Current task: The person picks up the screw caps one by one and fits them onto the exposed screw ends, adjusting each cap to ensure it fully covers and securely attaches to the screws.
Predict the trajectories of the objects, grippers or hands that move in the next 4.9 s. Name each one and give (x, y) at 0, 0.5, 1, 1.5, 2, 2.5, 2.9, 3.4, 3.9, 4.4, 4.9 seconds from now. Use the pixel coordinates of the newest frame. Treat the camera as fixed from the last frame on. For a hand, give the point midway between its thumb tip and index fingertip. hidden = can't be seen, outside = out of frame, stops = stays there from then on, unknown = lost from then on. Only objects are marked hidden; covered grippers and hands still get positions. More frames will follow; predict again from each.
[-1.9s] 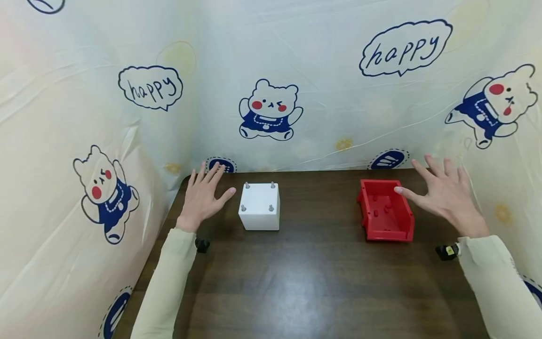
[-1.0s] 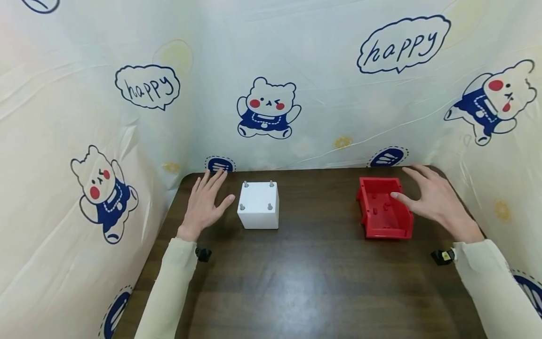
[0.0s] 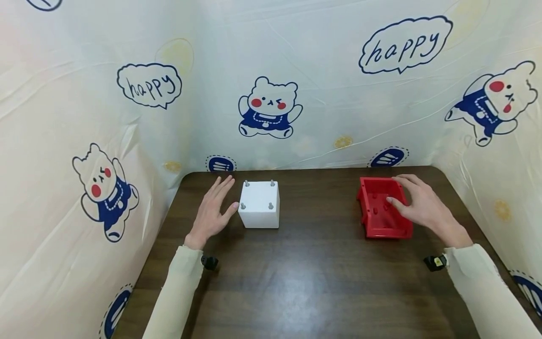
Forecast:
left hand: (229, 192) (232, 195) (234, 198) (238, 202) (241, 205) stops
right hand: (384, 191) (380, 197) (376, 201) (375, 202) (373, 204) (372, 205) (370, 206) (369, 207) (368, 209) stops

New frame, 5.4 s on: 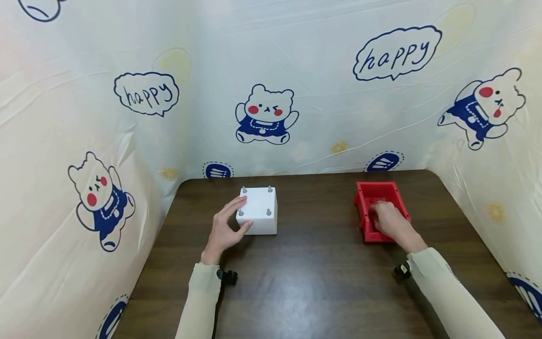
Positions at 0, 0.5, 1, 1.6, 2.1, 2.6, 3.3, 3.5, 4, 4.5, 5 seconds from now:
small red screw cap: (372, 214) (371, 210) (370, 205) (368, 204) (363, 202) (356, 201) (350, 202) (347, 202) (344, 202) (341, 203) (337, 201)
right hand: (364, 217) (364, 212) (364, 206) (362, 205) (356, 203) (349, 203) (342, 204) (340, 205) (337, 204) (333, 204) (330, 204)

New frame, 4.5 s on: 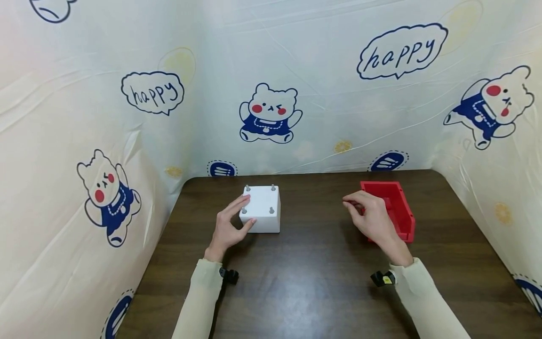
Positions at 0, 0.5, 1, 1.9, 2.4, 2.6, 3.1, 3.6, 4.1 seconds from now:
small red screw cap: (344, 202) (340, 200) (336, 200) (327, 200) (322, 199) (320, 199) (311, 198) (305, 197) (302, 196)
right hand: (336, 203) (333, 203) (329, 202) (320, 203) (314, 202) (312, 202) (303, 201) (297, 199) (294, 199)

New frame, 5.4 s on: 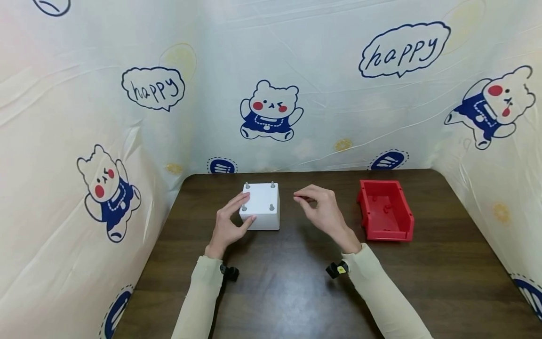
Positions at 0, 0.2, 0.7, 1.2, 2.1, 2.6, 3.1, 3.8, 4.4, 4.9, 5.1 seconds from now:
small red screw cap: (295, 197) (293, 197) (291, 197) (287, 197) (283, 198) (281, 198) (279, 199) (275, 201) stops
right hand: (286, 199) (285, 199) (282, 199) (279, 199) (274, 200) (273, 200) (271, 201) (267, 202) stops

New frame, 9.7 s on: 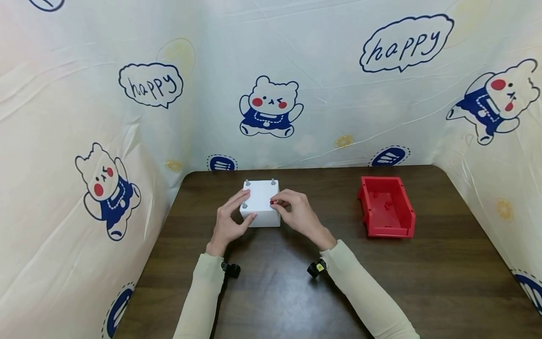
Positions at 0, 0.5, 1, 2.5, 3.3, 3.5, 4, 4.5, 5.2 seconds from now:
right hand: (263, 206) (267, 204) (271, 204) (290, 200) (306, 198) (310, 197) (320, 195) (331, 192) (342, 190)

